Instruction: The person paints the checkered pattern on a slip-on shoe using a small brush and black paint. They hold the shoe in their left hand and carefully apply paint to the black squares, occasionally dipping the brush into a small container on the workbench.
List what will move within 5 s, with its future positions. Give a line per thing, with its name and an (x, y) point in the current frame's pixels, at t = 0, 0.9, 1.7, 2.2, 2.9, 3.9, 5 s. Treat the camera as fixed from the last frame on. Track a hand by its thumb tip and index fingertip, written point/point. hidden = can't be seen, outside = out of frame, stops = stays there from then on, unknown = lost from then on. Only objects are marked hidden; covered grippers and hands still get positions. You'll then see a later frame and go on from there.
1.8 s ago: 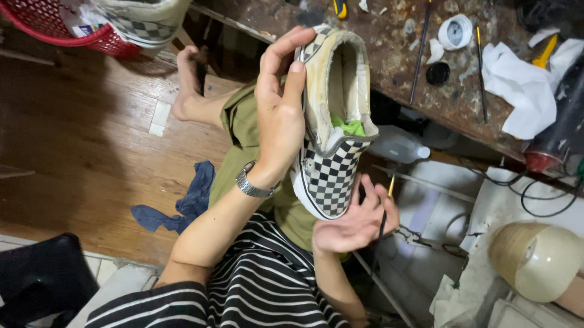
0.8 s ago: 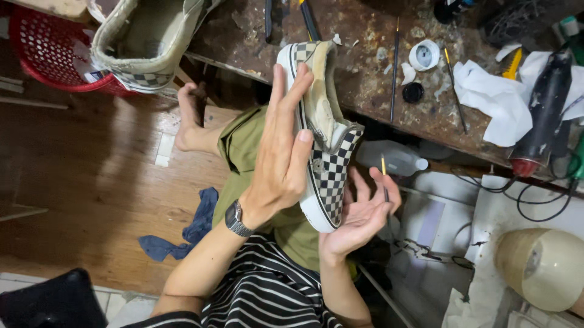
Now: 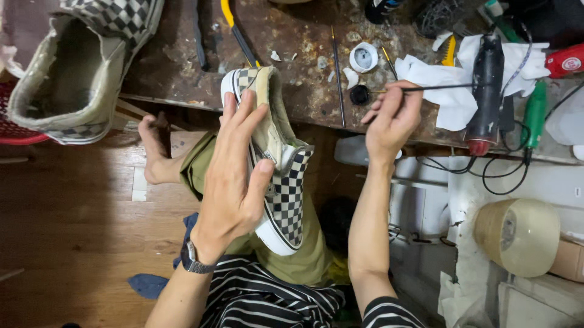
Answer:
thin black paintbrush: (429, 88) (429, 104) (354, 242) (348, 240) stops
left hand: (268, 161)/(262, 108) (268, 162)/(261, 108) (252, 159)/(262, 111) stops
right hand: (396, 91)/(389, 88) (416, 103)/(415, 101) (317, 223)/(332, 226) (309, 221)/(325, 223) stops

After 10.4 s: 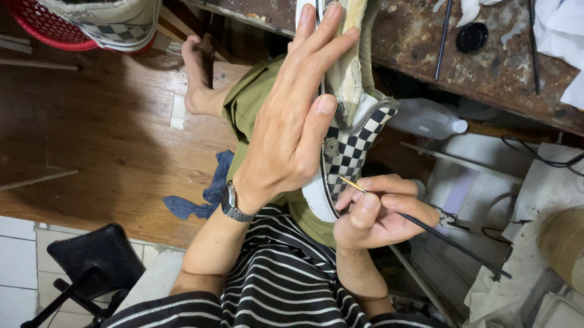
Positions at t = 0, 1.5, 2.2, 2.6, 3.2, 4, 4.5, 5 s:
checkered slip-on shoe: (349, 109) (348, 110) (348, 110) (348, 110) (347, 104) (354, 118) (349, 123) (340, 127)
thin black paintbrush: (422, 225) (423, 227) (419, 225) (424, 227) (451, 230) (560, 63) (435, 7) (435, 7)
thin blue paintbrush: (443, 38) (443, 38) (443, 38) (443, 38) (443, 38) (443, 38) outside outside
left hand: (328, 99)/(351, 35) (326, 99)/(350, 35) (326, 99)/(349, 36) (327, 99)/(348, 35) (327, 97)/(347, 33) (344, 101)/(360, 29) (340, 99)/(361, 30) (335, 102)/(357, 35)
right hand: (377, 193)/(391, 201) (379, 193)/(391, 199) (376, 191)/(391, 200) (381, 193)/(393, 202) (413, 201)/(424, 209) (538, 49)/(540, 2) outside outside

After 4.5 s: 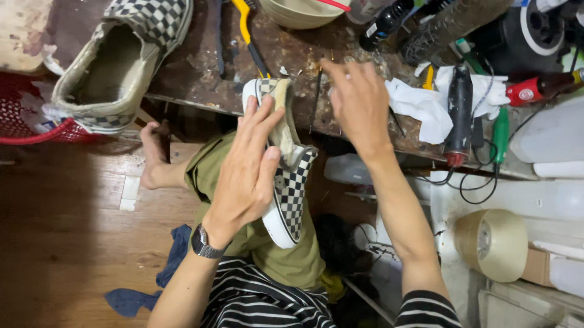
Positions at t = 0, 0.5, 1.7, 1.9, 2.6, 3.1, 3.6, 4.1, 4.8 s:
checkered slip-on shoe: (284, 162) (278, 165) (286, 159) (289, 156) (291, 151) (284, 153) stops
thin blue paintbrush: (333, 86) (332, 67) (419, 110) (422, 110) (416, 108) (408, 145) (342, 238) (336, 238) (333, 237)
right hand: (337, 83)/(324, 60) (345, 76)/(345, 70) (413, 102)/(400, 95) (399, 106)/(380, 110) (392, 104)/(376, 111) (420, 145)/(410, 133) (324, 225)/(318, 222) (317, 224)/(312, 225) (315, 222)/(309, 223)

